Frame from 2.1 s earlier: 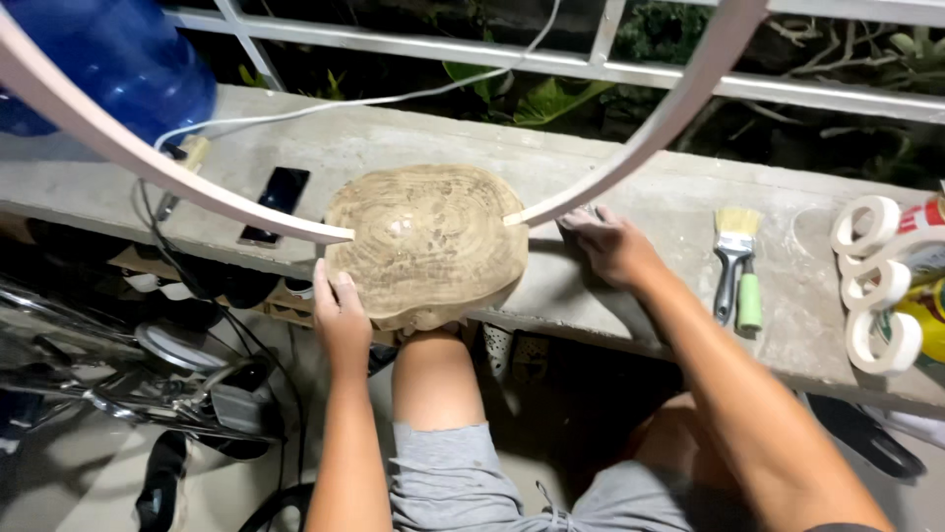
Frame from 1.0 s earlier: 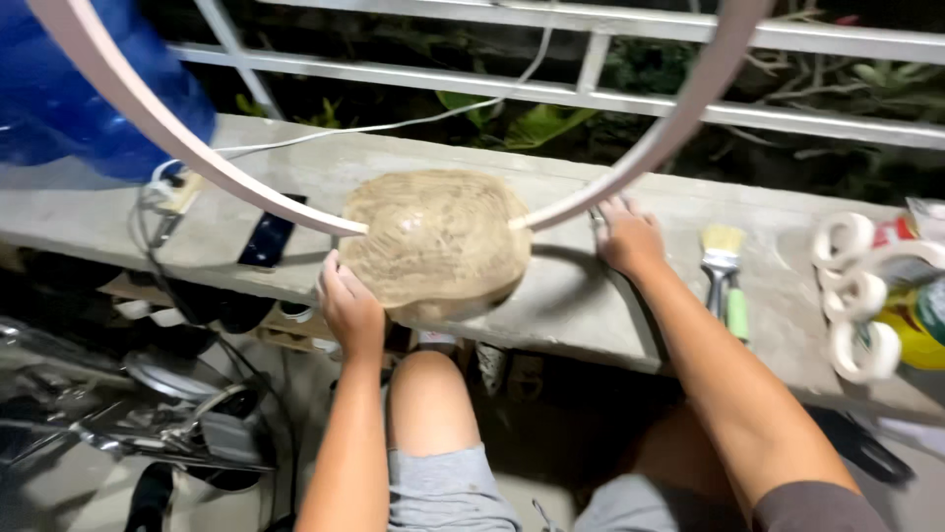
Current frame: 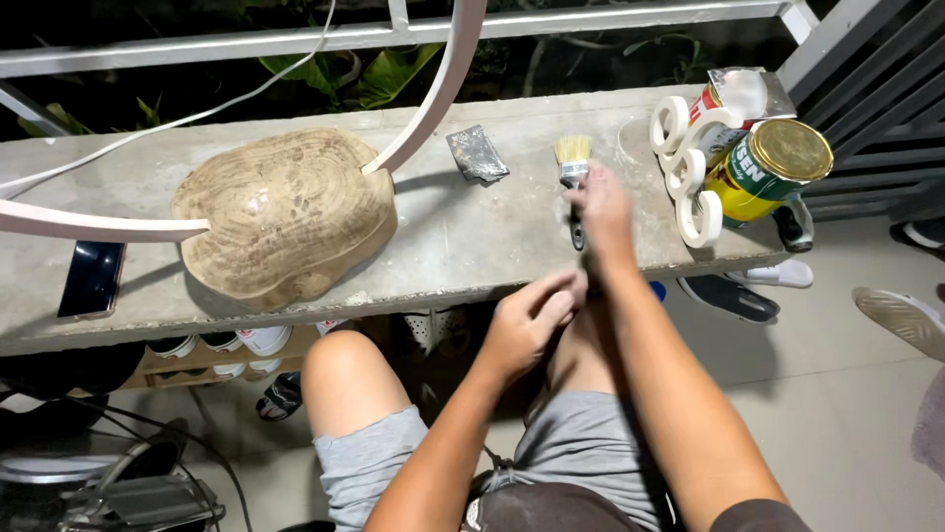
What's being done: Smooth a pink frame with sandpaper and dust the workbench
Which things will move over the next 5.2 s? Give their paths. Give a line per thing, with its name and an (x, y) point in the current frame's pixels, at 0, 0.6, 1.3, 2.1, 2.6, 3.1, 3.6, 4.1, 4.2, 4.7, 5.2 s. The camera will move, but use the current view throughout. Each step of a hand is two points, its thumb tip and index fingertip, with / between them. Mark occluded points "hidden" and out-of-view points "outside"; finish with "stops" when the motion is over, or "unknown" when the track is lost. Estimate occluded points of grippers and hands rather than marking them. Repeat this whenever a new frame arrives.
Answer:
black-handled paintbrush: (573, 177) (579, 163) (415, 209) (492, 194) (764, 202) (670, 230) (600, 142) (633, 175) (641, 199) (619, 154) (591, 93)
white looped letter cutout: (688, 170) (688, 170) (688, 170) (688, 170) (688, 173) (561, 183) (459, 235) (483, 240) (491, 243) (513, 255) (506, 255)
left hand: (570, 290)/(569, 261) (475, 281)/(480, 271) (443, 258)/(426, 229) (483, 258)/(478, 229) (699, 194)/(682, 177) (590, 178)/(579, 173) (465, 235)/(459, 225) (492, 232)/(487, 230) (499, 233)/(494, 229) (528, 242)/(520, 239) (520, 242)/(515, 237)
right hand: (592, 173)/(582, 162) (558, 207)/(574, 162) (489, 216)/(488, 203) (491, 241)/(477, 220) (785, 200)/(778, 192) (704, 200)/(693, 201) (604, 129)/(608, 139) (650, 139)/(650, 151) (636, 168)/(641, 173) (626, 108)/(627, 117) (612, 59)/(611, 68)

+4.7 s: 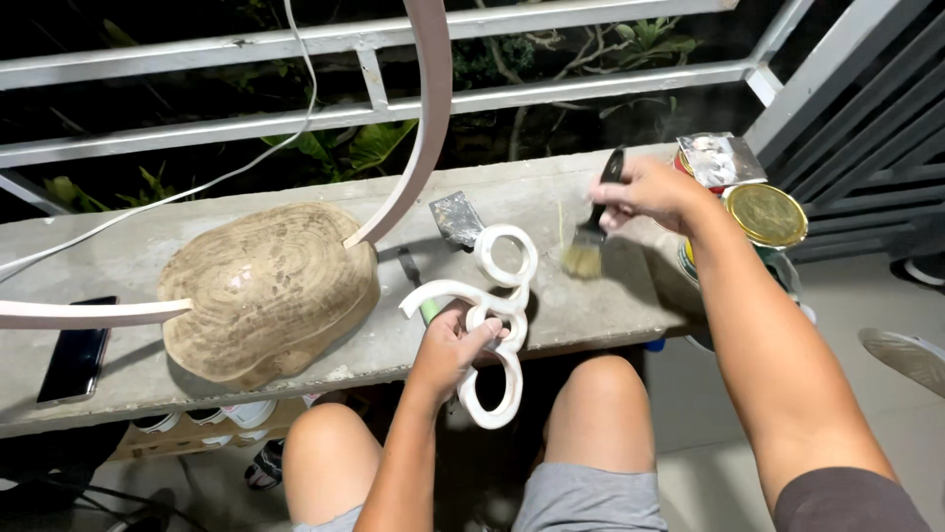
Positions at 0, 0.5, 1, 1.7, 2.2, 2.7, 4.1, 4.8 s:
black-handled paintbrush: (596, 219) (567, 160) (532, 160) (630, 212) (632, 143) (593, 147) (598, 232) (585, 243)
white looped letter cutout: (495, 322) (485, 319) (474, 316) (519, 334) (494, 329) (467, 318) (450, 371) (538, 308)
left hand: (502, 320)/(495, 315) (494, 319)/(490, 313) (482, 319)/(481, 310) (527, 334)/(521, 330) (497, 331)/(493, 325) (446, 323)/(458, 312) (436, 372)/(440, 369) (528, 290)/(528, 282)
right hand: (599, 178)/(600, 186) (583, 131)/(583, 139) (557, 122)/(553, 130) (626, 228)/(629, 226) (610, 150)/(612, 150) (583, 144)/(578, 144) (628, 222)/(628, 229) (622, 266)/(619, 257)

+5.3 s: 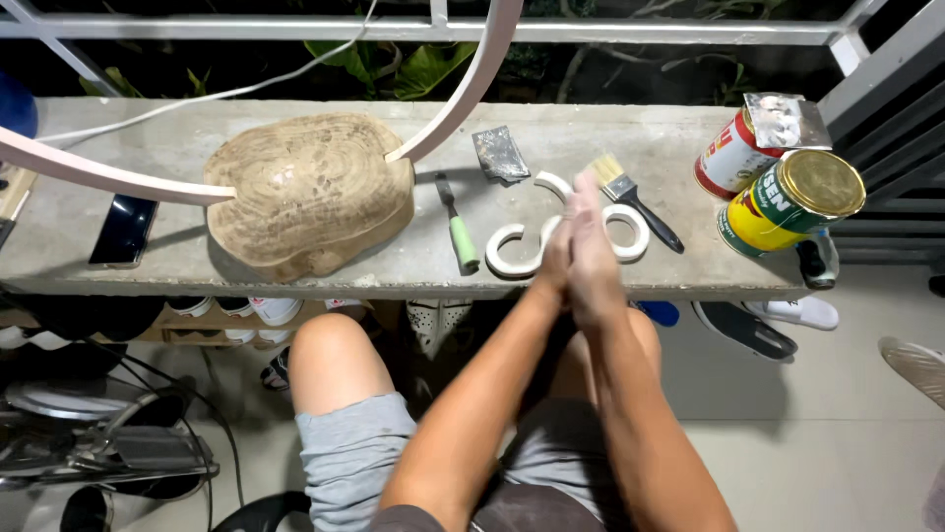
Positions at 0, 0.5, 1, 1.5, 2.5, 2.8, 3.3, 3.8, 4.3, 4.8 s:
left hand: (557, 203)/(552, 176) (577, 237)/(574, 186) (547, 220)/(543, 180) (615, 277)/(614, 224) (213, 316)/(217, 303) (54, 296)/(65, 285) outside outside/(2, 240) outside outside
right hand: (585, 211)/(563, 192) (707, 192)/(694, 164) (590, 217)/(564, 179) (631, 185)/(588, 154) (390, 302)/(376, 303) (253, 335)/(241, 339) (177, 321)/(169, 329) (194, 327)/(189, 336) (235, 322)/(228, 328) (227, 324)/(219, 333)

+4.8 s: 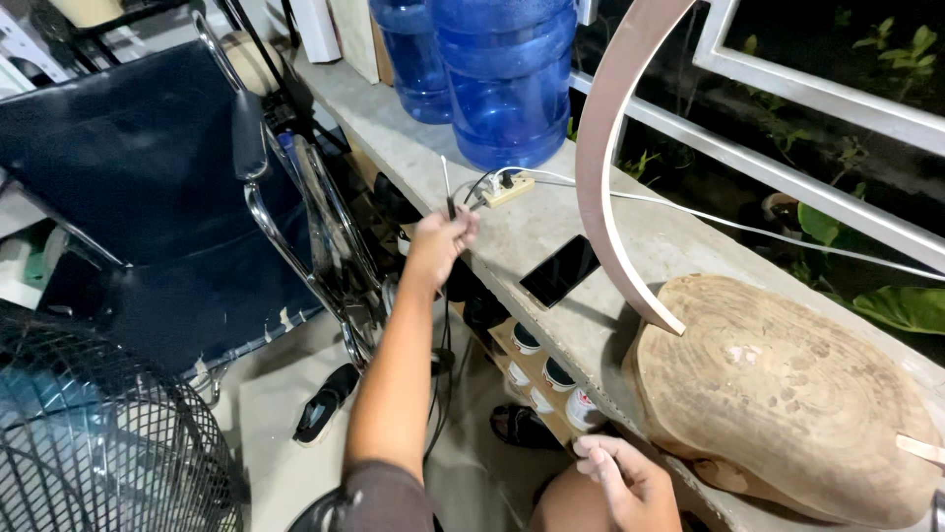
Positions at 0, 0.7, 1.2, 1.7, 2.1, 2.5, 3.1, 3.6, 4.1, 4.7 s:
small black-handled metal tool: (449, 195) (547, 388) (595, 427) (637, 481) (612, 453) (606, 436) (600, 444) (604, 485) outside (520, 436)
cream power strip: (509, 188) (509, 188) (509, 188) (509, 188) (509, 188) (509, 188) (523, 210) (527, 234) stops
left hand: (469, 217)/(475, 222) (559, 410)/(554, 400) (588, 438)/(597, 461) (560, 416)/(568, 423) (472, 240)/(477, 226) (462, 203)/(457, 189) (491, 239)/(493, 231) (493, 484)/(496, 493) outside (419, 406)/(417, 401)
right hand: (597, 449)/(578, 443) (565, 402)/(557, 411) (621, 409)/(599, 401) (650, 406)/(631, 422) (612, 394)/(591, 408) (602, 378)/(584, 401) (601, 386)/(580, 404) (598, 438)/(581, 440) outside (521, 432)/(501, 435)

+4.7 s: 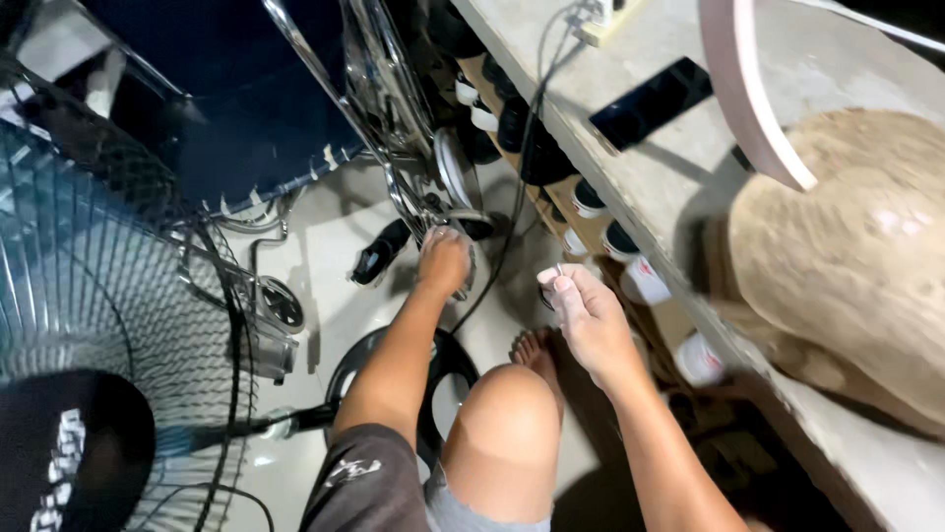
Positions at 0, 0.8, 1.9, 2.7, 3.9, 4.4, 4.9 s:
small black-handled metal tool: (561, 284) (514, 239) (513, 230) (515, 235) (504, 242) stops
black sneaker: (436, 260) (436, 260) (436, 260) (436, 260) (436, 260) (430, 257) (413, 268)
left hand: (464, 252)/(463, 248) (471, 251)/(475, 248) (504, 267)/(494, 259) (512, 270)/(506, 266) (467, 278)/(467, 270) (463, 258)/(467, 246) (449, 287)/(444, 282)
right hand: (564, 279)/(540, 279) (515, 238)/(501, 242) (514, 231)/(501, 234) (515, 237)/(503, 239) (506, 243)/(495, 248) stops

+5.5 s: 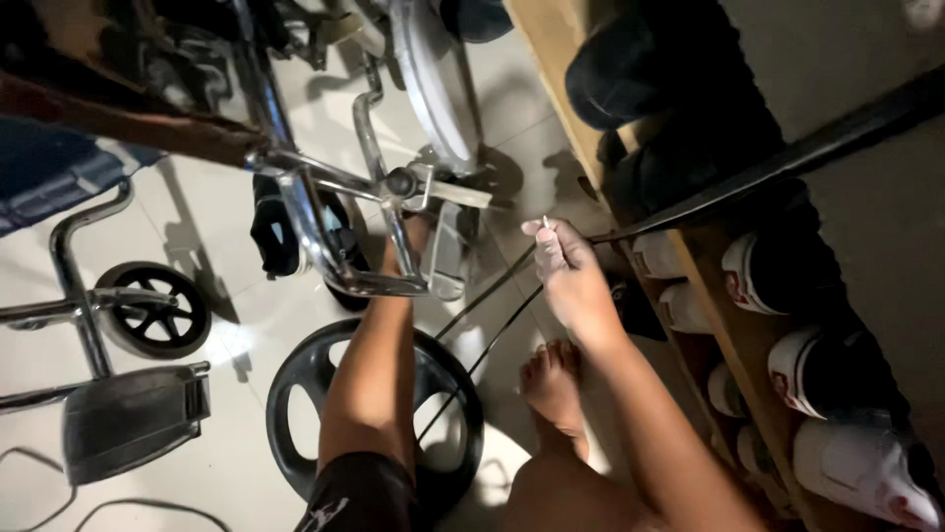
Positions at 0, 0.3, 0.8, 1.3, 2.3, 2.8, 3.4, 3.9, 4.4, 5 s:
small black-handled metal tool: (546, 229) (557, 231) (541, 284) (718, 502) outside outside outside outside outside outside
navy and chrome wheelchair: (162, 118) (163, 130) (187, 148) hidden hidden hidden hidden hidden hidden hidden
left hand: (442, 197)/(434, 181) (435, 196)/(435, 184) (441, 235)/(440, 238) (514, 288)/(523, 288) outside outside outside outside outside outside
right hand: (549, 233)/(523, 234) (558, 231)/(532, 232) (541, 285)/(518, 284) (699, 514)/(674, 477) outside outside outside outside outside outside

